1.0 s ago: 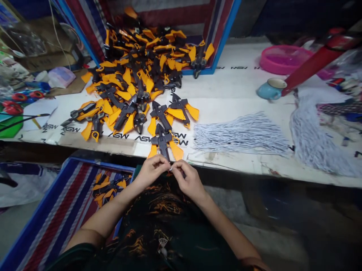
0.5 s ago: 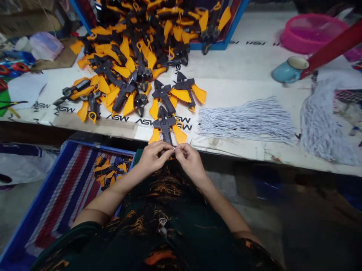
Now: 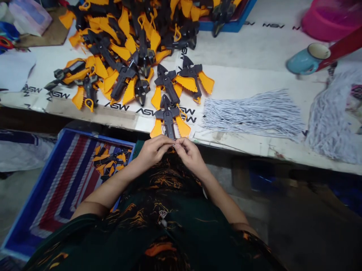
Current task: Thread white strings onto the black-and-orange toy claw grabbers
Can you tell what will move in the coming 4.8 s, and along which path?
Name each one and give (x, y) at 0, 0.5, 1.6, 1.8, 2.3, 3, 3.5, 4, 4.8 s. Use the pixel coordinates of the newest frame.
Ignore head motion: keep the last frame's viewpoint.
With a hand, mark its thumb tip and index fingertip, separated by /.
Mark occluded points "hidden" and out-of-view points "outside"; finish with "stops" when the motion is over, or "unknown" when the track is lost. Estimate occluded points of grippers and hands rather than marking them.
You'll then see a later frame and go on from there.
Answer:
black-and-orange toy claw grabber: (168, 117) (168, 116) (168, 117) (153, 125) hidden hidden hidden hidden hidden
black-and-orange toy claw grabber: (167, 81) (167, 81) (167, 81) (167, 81) (167, 81) (172, 100) (173, 104) (176, 110) (177, 110)
white string: (174, 143) (173, 144) (177, 145) (167, 156) hidden hidden hidden hidden hidden
white string: hidden hidden hidden hidden (210, 131) (194, 138) (178, 137) (174, 139) (176, 140)
left hand: (171, 144)/(174, 145) (170, 144)/(170, 146) (178, 133)/(173, 117) (152, 142)/(151, 125) (121, 148)/(120, 145) (167, 126)/(162, 118) (172, 136)/(166, 130) (173, 143)/(170, 142) (175, 144)/(172, 141)
right hand: (174, 144)/(175, 148) (173, 146)/(176, 149) (207, 133)/(204, 131) (206, 133)/(203, 133) (212, 131)/(209, 131) (188, 143)/(185, 139) (180, 139)/(176, 138) (177, 142)/(173, 142) (177, 142)/(174, 142)

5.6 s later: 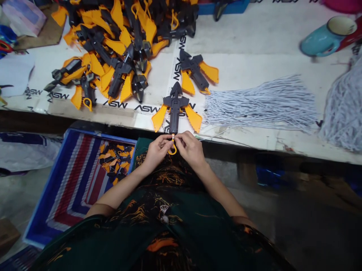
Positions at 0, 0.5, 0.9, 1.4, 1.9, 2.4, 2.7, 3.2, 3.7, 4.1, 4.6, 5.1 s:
white string: (174, 138) (171, 136) (162, 134) (153, 135) (159, 129) (158, 129) (155, 131) (149, 136) (140, 140) (151, 136) (156, 136) (158, 137)
left hand: (174, 141)/(172, 138) (174, 139)/(171, 137) (151, 130)/(153, 135) (150, 134)/(152, 140) (159, 131)/(158, 128) (159, 131)/(159, 129) (152, 129)/(151, 134) (143, 137)/(140, 144) (132, 137)/(134, 146) (150, 138)/(151, 136) (155, 137)/(154, 141) (156, 139)/(155, 141)
right hand: (175, 138)/(173, 139) (175, 137)/(171, 135) (174, 138)/(170, 133) (156, 135)/(154, 135) (162, 127)/(162, 129) (159, 128)/(159, 129) (159, 132)/(156, 127) (153, 131)/(158, 128) (146, 139)/(143, 135) (150, 137)/(150, 136) (156, 137)/(155, 139) (155, 140)/(158, 143)

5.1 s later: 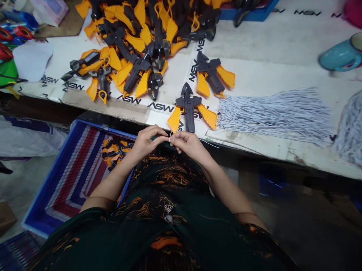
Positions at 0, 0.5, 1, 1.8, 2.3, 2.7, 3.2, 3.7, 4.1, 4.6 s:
black-and-orange toy claw grabber: (188, 105) (188, 105) (188, 105) (190, 106) (190, 106) (175, 107) stops
white string: (171, 136) (171, 139) (170, 138) (168, 143) (190, 138) (202, 139) (190, 132) (185, 142) (188, 144) (204, 131)
left hand: (169, 137)/(167, 139) (167, 138)/(169, 141) (165, 139)/(167, 140) (162, 142)/(161, 143) (194, 143)/(195, 131) (181, 137)/(181, 130) (194, 131)/(194, 128) (195, 125)/(191, 128) (199, 126)/(193, 128) (200, 121)/(202, 115)
right hand: (168, 139)/(169, 141) (171, 142)/(172, 144) (167, 139)/(169, 141) (174, 143)/(173, 145) (192, 138)/(188, 139) (223, 141)/(218, 140) (176, 152)/(170, 151) (205, 132)/(201, 127) (202, 131)/(197, 125) (219, 127)/(215, 129)

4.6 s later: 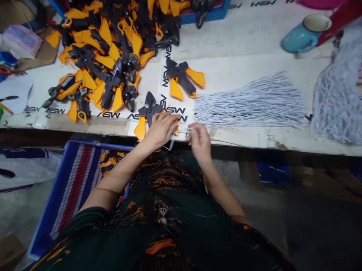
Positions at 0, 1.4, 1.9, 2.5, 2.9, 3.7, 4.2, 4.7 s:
white string: (182, 132) (171, 141) (170, 145) (168, 143) (166, 147) (164, 144) (165, 149) (164, 140)
left hand: (176, 123)/(180, 117) (166, 145)/(172, 145) (170, 143)/(168, 148) (166, 144)/(165, 145) (163, 146)/(163, 149) (161, 143)/(161, 144) (161, 147)/(160, 149) (159, 130)/(155, 116)
right hand: (195, 127)/(192, 129) (170, 143)/(172, 145) (171, 145)/(169, 147) (167, 144)/(170, 147) (165, 148)/(168, 150) (166, 143)/(169, 146) (170, 149)/(171, 152) (204, 129)/(202, 128)

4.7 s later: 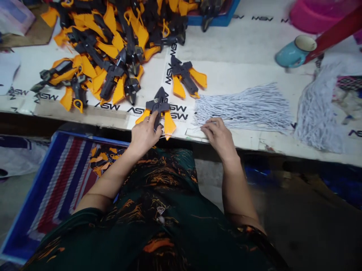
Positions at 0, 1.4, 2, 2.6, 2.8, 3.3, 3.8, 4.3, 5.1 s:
black-and-orange toy claw grabber: (112, 76) (116, 77) (165, 107) (165, 106) (165, 107) (165, 108) (166, 108) (166, 107) (162, 105)
white string: hidden (188, 118) (204, 122) (171, 174) (179, 147) (165, 138) (164, 138) (163, 136) (148, 135)
left hand: (160, 126)/(156, 112) (113, 95)/(105, 86) (164, 131)/(159, 118) (162, 136)/(155, 135) (163, 138)/(158, 136) (163, 141)/(161, 137) (163, 141)/(161, 137) (163, 139)/(161, 139) (136, 134)/(137, 140)
right hand: (203, 128)/(201, 128) (185, 119)/(184, 122) (199, 124)/(194, 126) (179, 232)/(180, 235) (160, 169)/(158, 172) (167, 139)/(165, 139) (167, 139)/(164, 139) (167, 138)/(164, 136) (153, 139)/(150, 132)

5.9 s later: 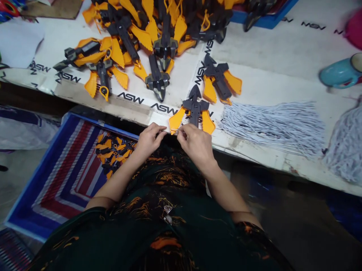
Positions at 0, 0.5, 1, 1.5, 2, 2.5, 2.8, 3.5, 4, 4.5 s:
white string: (171, 131) (172, 131) (172, 131) (167, 133) (159, 139) (172, 136) (172, 139) (173, 143) (173, 141) (175, 140)
left hand: (165, 132)/(167, 128) (167, 132)/(169, 129) (168, 132)/(170, 129) (163, 131)/(162, 134) (158, 142)/(156, 144) (167, 139)/(171, 139) (173, 139)/(167, 140) (175, 144)/(169, 145) (169, 141)/(170, 144) (172, 141)/(173, 142)
right hand: (181, 130)/(178, 133) (180, 131)/(179, 134) (177, 131)/(177, 133) (170, 135)/(172, 130) (163, 140)/(158, 136) (172, 138)/(171, 139) (173, 137)/(173, 141) (171, 146)/(172, 146) (174, 145)/(174, 146) (175, 141)/(175, 142)

